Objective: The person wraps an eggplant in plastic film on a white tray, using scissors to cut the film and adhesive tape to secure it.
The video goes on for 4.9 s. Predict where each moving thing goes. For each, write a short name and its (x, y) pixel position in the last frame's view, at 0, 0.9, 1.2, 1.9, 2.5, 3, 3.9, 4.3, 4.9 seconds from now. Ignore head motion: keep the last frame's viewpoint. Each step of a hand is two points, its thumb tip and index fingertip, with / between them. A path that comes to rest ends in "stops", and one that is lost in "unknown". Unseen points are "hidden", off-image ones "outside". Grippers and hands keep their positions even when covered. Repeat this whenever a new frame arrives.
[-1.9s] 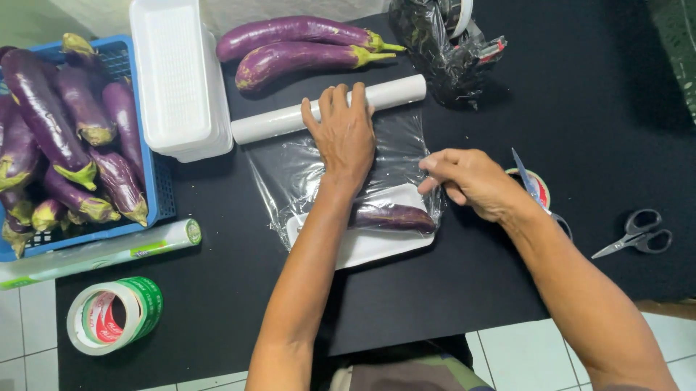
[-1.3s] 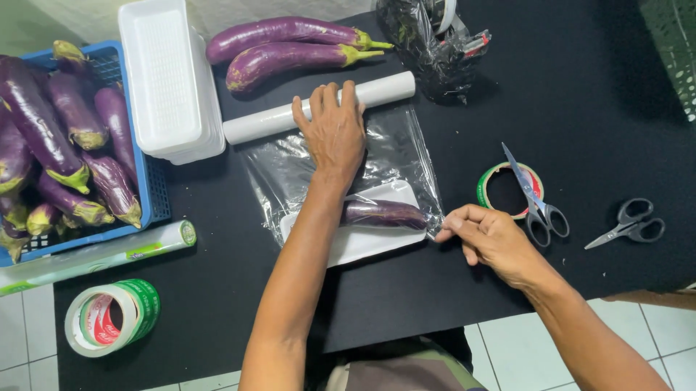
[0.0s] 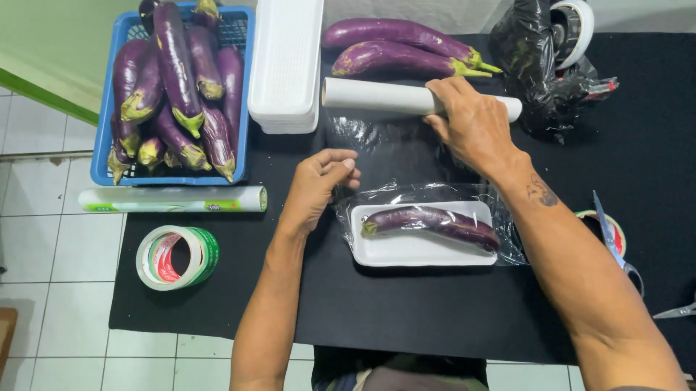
white roll of plastic film: (422, 101) (420, 115) (422, 117) (472, 134) (472, 134) (472, 134) (435, 137) (435, 129) (428, 126)
clear plastic film sheet: (422, 201) (416, 209) (419, 211) (421, 211) (418, 216) (416, 234) stops
large dark-handled scissors: (613, 250) (613, 250) (613, 250) (613, 250) (613, 250) (613, 250) (609, 255) (614, 243) (570, 220)
left hand: (351, 163)/(353, 155) (331, 236)/(336, 241) (329, 235)/(333, 240) (330, 256)/(330, 244) (326, 262)/(323, 245) (320, 280)/(317, 261) (456, 155)/(463, 122) (457, 146)/(459, 122) (450, 144)/(463, 111)
right hand: (431, 118)/(429, 88) (426, 127)/(421, 102) (426, 129)/(422, 102) (530, 253)/(523, 284) (524, 272)/(522, 291) (521, 297)/(519, 317) (612, 292)/(628, 258) (632, 277)/(625, 247) (594, 240)/(571, 209)

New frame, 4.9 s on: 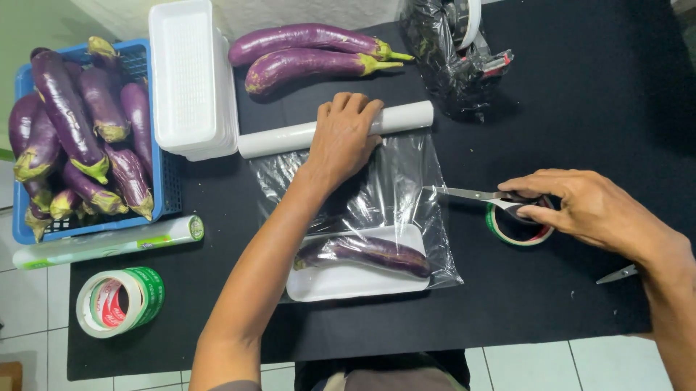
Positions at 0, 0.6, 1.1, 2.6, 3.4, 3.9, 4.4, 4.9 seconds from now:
clear plastic film sheet: (359, 234) (357, 237) (358, 237) (358, 241) (361, 244) (358, 242) (357, 248) (357, 249)
large dark-handled scissors: (498, 199) (499, 199) (528, 205) (457, 198) (438, 202) (432, 203) (417, 204) (394, 207)
left hand: (376, 140)/(379, 106) (444, 186)/(446, 190) (441, 185)/(456, 182) (442, 187)/(456, 181) (446, 193)/(458, 172) (411, 157)/(436, 154) (386, 165)/(416, 166) (391, 161)/(420, 157)
right hand: (524, 216)/(500, 187) (532, 214)/(505, 191) (556, 240)/(531, 215) (481, 220)/(458, 209) (456, 224)/(440, 213) (451, 223)/(439, 213) (434, 224)/(422, 216) (411, 228)/(404, 218)

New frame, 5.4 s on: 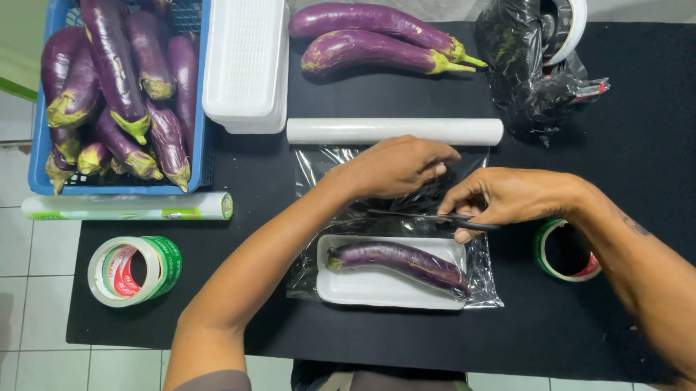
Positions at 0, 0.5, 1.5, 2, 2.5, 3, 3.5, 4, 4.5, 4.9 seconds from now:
white roll of plastic film: (395, 131) (395, 131) (395, 131) (395, 131) (395, 131) (393, 128) (389, 111) (391, 109) (394, 93) (395, 92)
large dark-handled scissors: (435, 218) (404, 221) (335, 221) (318, 217) (319, 211) (576, 243) (572, 250) (584, 271) stops
left hand: (443, 171)/(457, 160) (415, 162)/(426, 163) (419, 130)/(429, 149) (419, 124)/(427, 148) (418, 125)/(426, 148) (382, 131)/(390, 114) (353, 123)/(355, 107) (345, 107)/(365, 96) (353, 98)/(368, 83) (328, 170)/(326, 150)
right hand: (455, 243)/(440, 230) (424, 242)/(423, 231) (360, 246)/(364, 233) (330, 244)/(340, 228) (332, 230)/(339, 214) (577, 275)/(599, 260) (577, 288)/(596, 270) (502, 246)/(512, 220) (487, 243)/(494, 224) (514, 232)/(512, 223)

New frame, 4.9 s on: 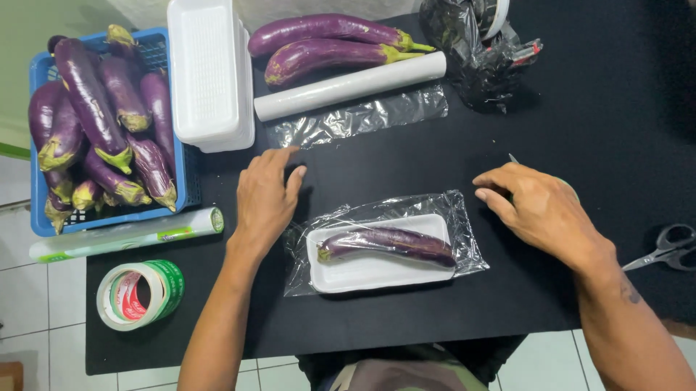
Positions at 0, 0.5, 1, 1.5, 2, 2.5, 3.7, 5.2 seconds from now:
clear plastic film sheet: (383, 243) (383, 245) (382, 242) (385, 241) (384, 242) (380, 227) (386, 255) (385, 253)
left hand: (299, 169)/(295, 151) (310, 213)/(308, 188) (296, 227)/(302, 209) (289, 236)/(291, 236) (294, 231)/(294, 237) (287, 211)/(286, 215) (296, 344)/(310, 349) (293, 196)/(284, 168)
right hand: (479, 195)/(478, 188) (445, 205)/(443, 204) (466, 205)/(463, 214) (452, 208)/(450, 209) (449, 204)/(449, 206) (449, 184)/(448, 187) (505, 322)/(487, 318) (443, 167)/(443, 151)

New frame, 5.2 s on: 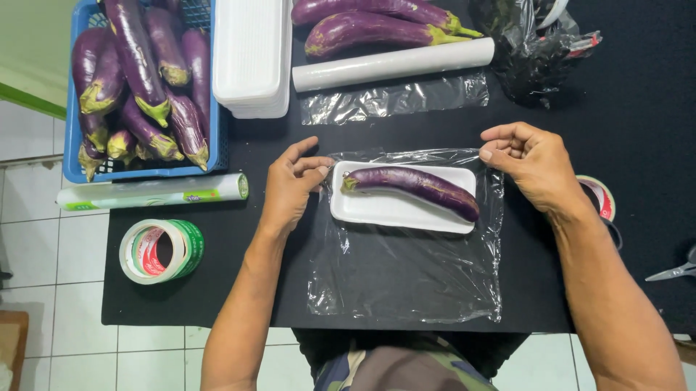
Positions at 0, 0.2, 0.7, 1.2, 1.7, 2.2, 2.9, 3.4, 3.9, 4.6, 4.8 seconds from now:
left hand: (326, 167)/(317, 139) (334, 160)/(321, 135) (334, 147)/(327, 128) (324, 156)/(325, 132) (325, 160)/(319, 131) (318, 175)/(304, 147) (316, 169)/(306, 145) (320, 169)/(309, 145) (318, 170)/(310, 148) (332, 186)/(325, 189) (331, 185)/(326, 190)
right hand: (481, 154)/(482, 138) (479, 153)/(480, 140) (480, 155)/(479, 162) (489, 146)/(484, 136) (328, 163)/(329, 161) (324, 149)/(327, 155) (329, 167)/(322, 160) (316, 152)/(314, 152) (317, 150)/(311, 140) (472, 177)/(472, 183) (470, 178)/(470, 185)

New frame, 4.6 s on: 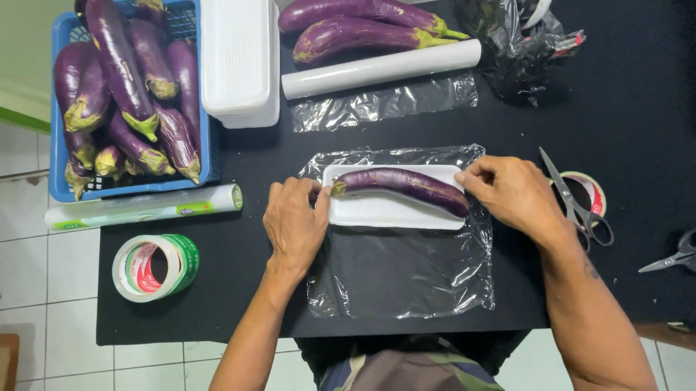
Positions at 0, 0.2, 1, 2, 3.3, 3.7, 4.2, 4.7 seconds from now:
clear plastic film sheet: (398, 232) (398, 232) (401, 230) (401, 230) (398, 228) (398, 219) stops
white foam tray: (395, 198) (395, 198) (400, 185) (400, 185) (398, 182) (397, 173) stops
slender purple eggplant: (402, 182) (402, 182) (409, 169) (409, 169) (407, 166) (404, 158) stops
left hand: (326, 192)/(320, 195) (325, 191)/(320, 197) (358, 254)/(358, 240) (319, 162)/(321, 156) (320, 158)/(320, 155) (315, 152)/(319, 140) (316, 151)/(315, 129) (312, 153)/(312, 125)
right hand: (465, 177)/(465, 184) (463, 179)/(463, 186) (488, 140)/(492, 138) (463, 145)/(459, 141) (459, 143)/(457, 143) (460, 133)/(458, 131) stops

